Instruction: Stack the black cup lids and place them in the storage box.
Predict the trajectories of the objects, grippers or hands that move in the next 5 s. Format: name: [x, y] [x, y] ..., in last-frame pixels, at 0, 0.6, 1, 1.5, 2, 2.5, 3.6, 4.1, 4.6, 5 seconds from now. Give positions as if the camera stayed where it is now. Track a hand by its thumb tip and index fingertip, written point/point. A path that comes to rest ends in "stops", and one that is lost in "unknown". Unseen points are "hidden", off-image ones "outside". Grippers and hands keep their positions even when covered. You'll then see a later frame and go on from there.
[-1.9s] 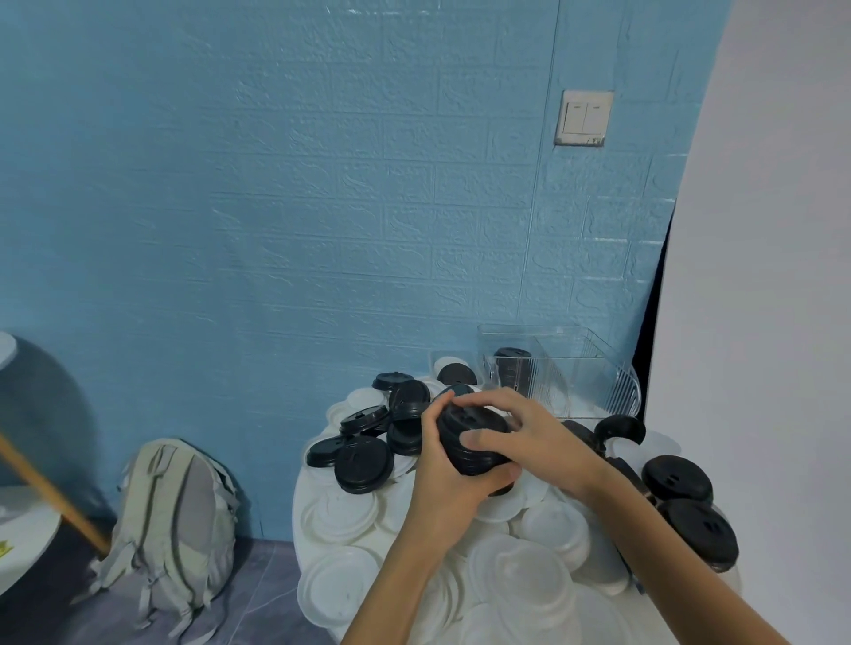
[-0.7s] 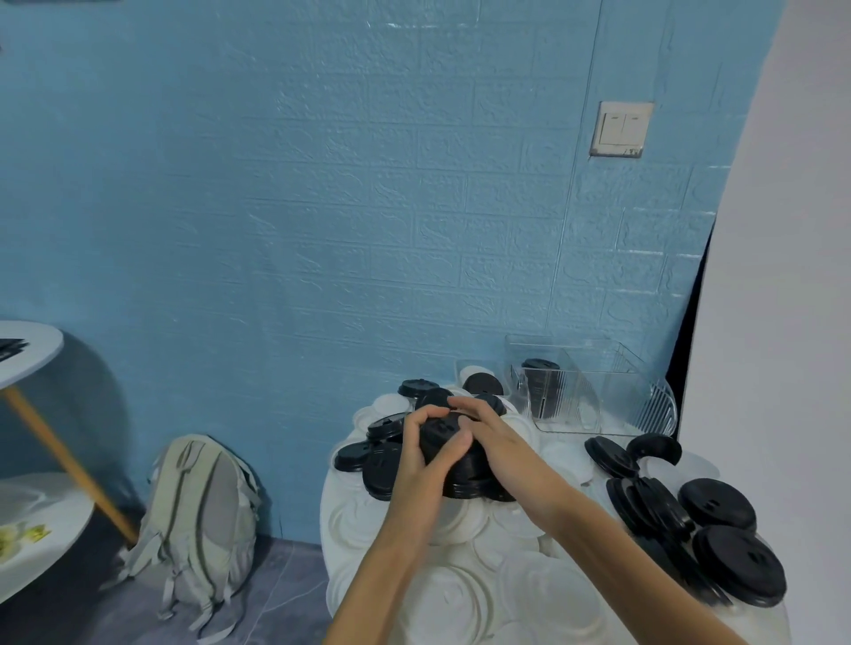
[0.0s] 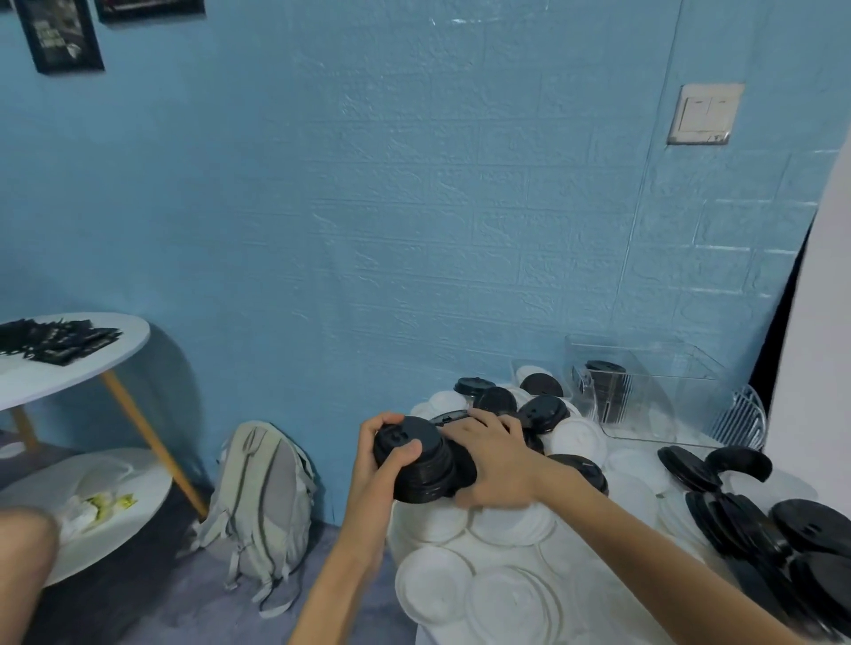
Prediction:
stack of black cup lids: [418, 461] [413, 459] [422, 465] [429, 463] [433, 459] [449, 455] [470, 468] [477, 468] [479, 467] [469, 463]
black cup lid: [459, 464] [463, 447] [447, 412] [416, 436] [422, 435] hidden hidden hidden hidden hidden
black cup lid: [580, 472] [580, 472] [580, 472] [580, 472] [580, 472] [558, 480] [474, 433] [474, 428] [475, 437] [459, 442]
left hand: [425, 449]/[412, 422] [418, 450]/[408, 421] [434, 439]/[409, 409] [428, 426]/[408, 402] [417, 429]/[420, 410] [437, 424]/[441, 408] [444, 418]/[455, 418] [435, 413]/[452, 419] [436, 415]/[442, 408] [450, 421]/[450, 411]
right hand: [451, 495]/[432, 425] [453, 475]/[451, 413] [439, 442]/[438, 382] [421, 461]/[406, 418] [420, 466]/[412, 405] [555, 517]/[539, 452] [461, 458]/[452, 419] [464, 439]/[455, 413] [453, 451]/[439, 424] [455, 440]/[435, 425]

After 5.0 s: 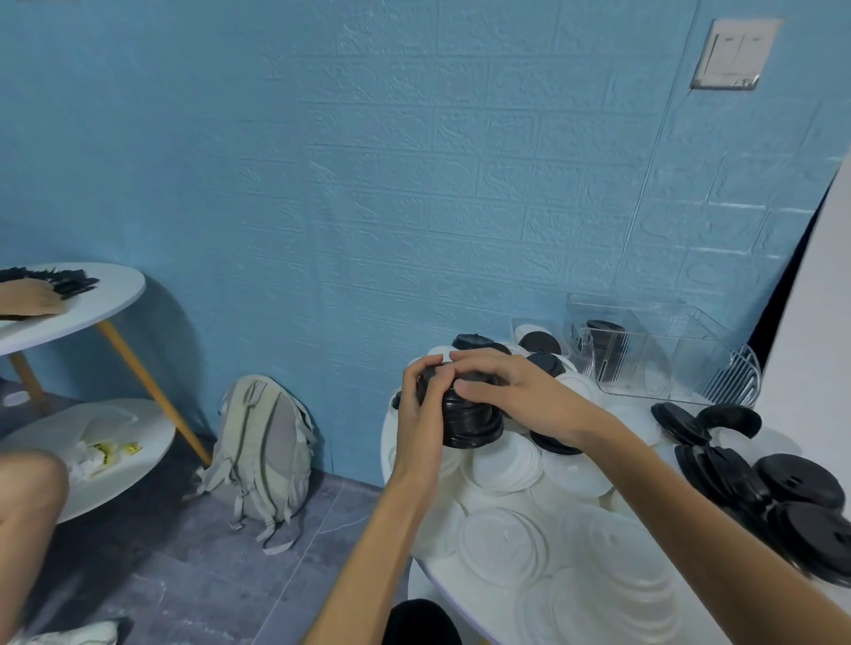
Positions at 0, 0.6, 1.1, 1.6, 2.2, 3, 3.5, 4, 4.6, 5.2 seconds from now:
stack of black cup lids: [467, 411] [470, 410] [477, 417] [481, 425] [468, 428] [428, 420] [436, 419] [461, 422] [480, 422] [489, 396]
black cup lid: [555, 440] [558, 427] [550, 367] [483, 376] [461, 393] hidden hidden hidden hidden hidden
black cup lid: [491, 357] [491, 357] [491, 357] hidden hidden [496, 366] [496, 362] [475, 353] [476, 379] [481, 356]
left hand: [449, 370]/[449, 361] [454, 384]/[453, 365] [463, 389]/[465, 371] [455, 374]/[462, 367] [470, 381]/[464, 372] [420, 389]/[418, 376] [427, 387]/[425, 374] [459, 375]/[455, 375] [467, 361]/[480, 371] [481, 362]/[477, 343]
right hand: [454, 389]/[434, 373] [539, 461]/[531, 413] [531, 400]/[524, 347] [465, 409]/[455, 364] [450, 439]/[435, 376] [479, 388]/[490, 355] [506, 366]/[505, 361] [493, 354]/[480, 345] [488, 381]/[468, 370] [500, 351]/[479, 361]

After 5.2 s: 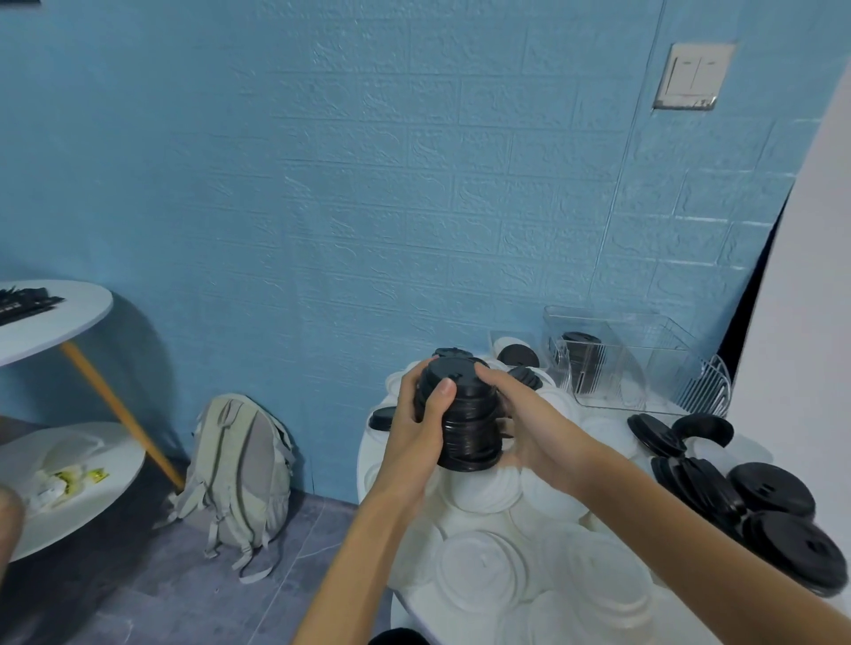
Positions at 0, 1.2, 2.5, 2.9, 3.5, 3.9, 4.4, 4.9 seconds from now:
stack of black cup lids: [464, 415] [501, 406] [556, 312] [587, 214] [608, 230] [590, 289] [592, 308] [587, 311]
left hand: [454, 380]/[451, 360] [498, 360]/[488, 340] [551, 289]/[542, 284] [584, 187]/[569, 208] [604, 220]/[599, 237] [588, 272]/[583, 284] [596, 279]/[580, 301] [580, 297]/[566, 309]
right hand: [474, 369]/[453, 379] [506, 365]/[484, 368] [562, 289]/[565, 296] [602, 187]/[601, 206] [617, 206]/[618, 227] [598, 279]/[597, 293] [603, 301]/[599, 313] [595, 303]/[596, 311]

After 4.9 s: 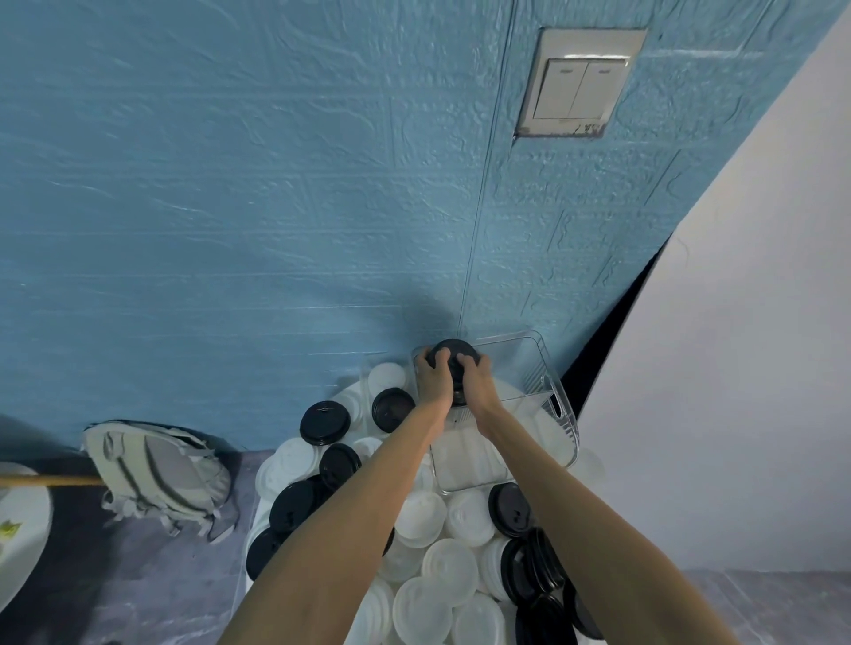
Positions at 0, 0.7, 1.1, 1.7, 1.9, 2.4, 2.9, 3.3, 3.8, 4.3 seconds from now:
left hand: [444, 352]/[434, 350] [447, 347]/[436, 349] [443, 347]/[432, 345] [443, 357]/[436, 349] [442, 358]/[437, 347] [451, 363]/[437, 341] [449, 367]/[435, 351] [444, 368]/[432, 349] [448, 365]/[435, 341] [421, 329]/[405, 298]
right hand: [461, 358]/[464, 357] [457, 354]/[466, 357] [462, 354]/[470, 357] [462, 364]/[469, 354] [459, 364]/[473, 350] [467, 366]/[473, 352] [464, 372]/[465, 354] [462, 370]/[463, 352] [461, 366]/[470, 342] [449, 331]/[458, 302]

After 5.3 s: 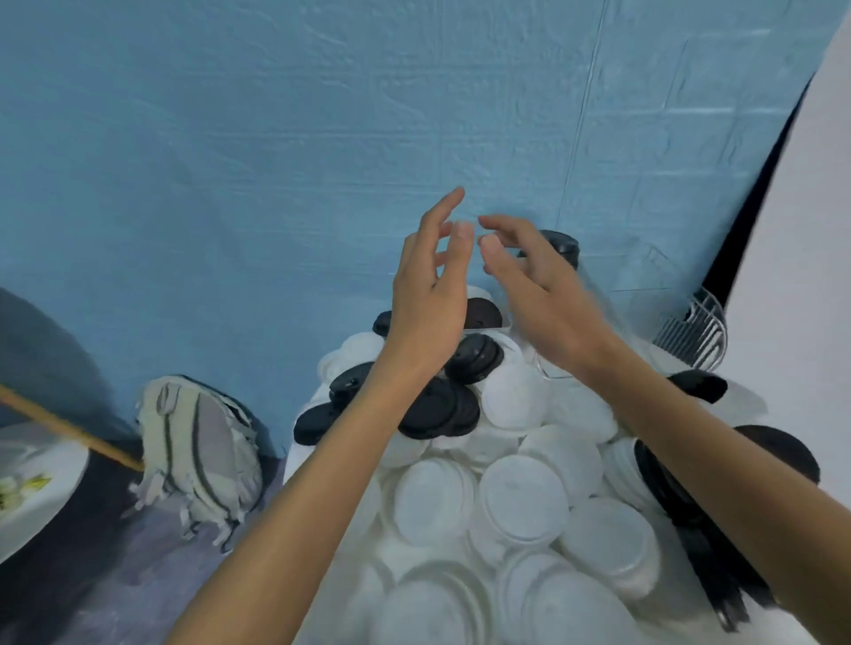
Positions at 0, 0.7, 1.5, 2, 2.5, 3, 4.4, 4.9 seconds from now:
black cup lid: hidden [723, 583] [723, 583] [723, 583] [730, 585] [751, 557] [595, 461] [628, 489]
left hand: [461, 217]/[462, 185] [493, 425]/[502, 386] [678, 556]/[681, 504] [704, 605]/[695, 506] [682, 563]/[715, 535] [696, 525]/[715, 517] [565, 427]/[584, 432] [618, 484]/[610, 444]
right hand: [486, 236]/[476, 218] [669, 484]/[668, 429] outside/[754, 556] outside/[751, 557] [736, 638]/[736, 597] [745, 594]/[753, 585] [610, 512]/[601, 486] [647, 483]/[685, 434]

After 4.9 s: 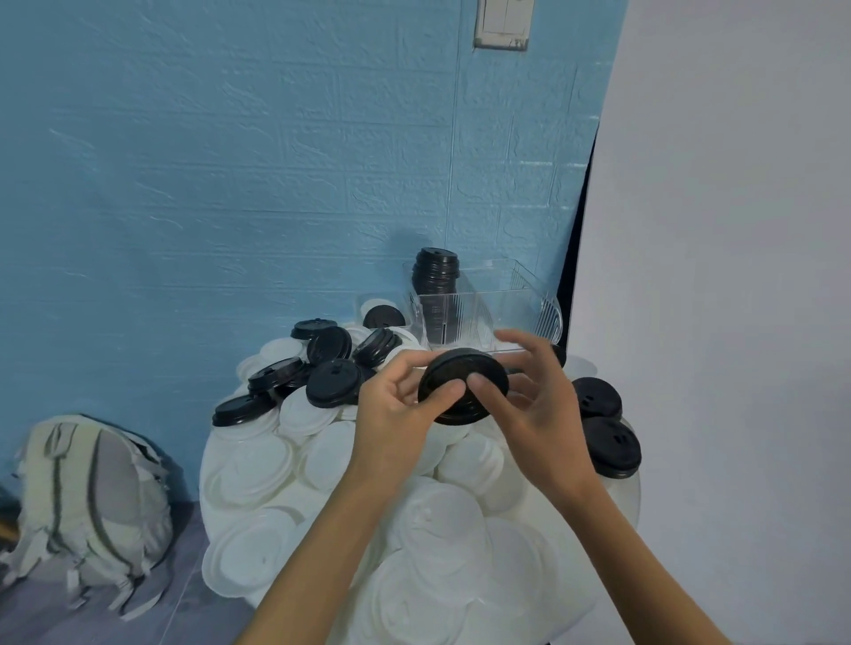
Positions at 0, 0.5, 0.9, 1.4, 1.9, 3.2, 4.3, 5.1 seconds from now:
black cup lid: [463, 386] [450, 394] [455, 408] [463, 417] [461, 427] [450, 423] [442, 415] [443, 421]
black cup lid: [612, 446] [612, 446] [612, 446] [609, 444] [509, 412] [452, 414] [440, 409] [441, 414]
left hand: [459, 387]/[451, 359] [487, 415]/[467, 362] [495, 442]/[461, 377] [501, 451]/[468, 387] [506, 461]/[479, 398] [485, 457]/[460, 384] [489, 457]/[457, 370] [477, 458]/[455, 391]
right hand: [473, 379]/[492, 343] [478, 402]/[462, 382] [509, 435]/[510, 387] [581, 469]/[607, 419] [489, 451]/[508, 389] [441, 435]/[453, 388] [439, 441]/[432, 386] [535, 417]/[537, 395]

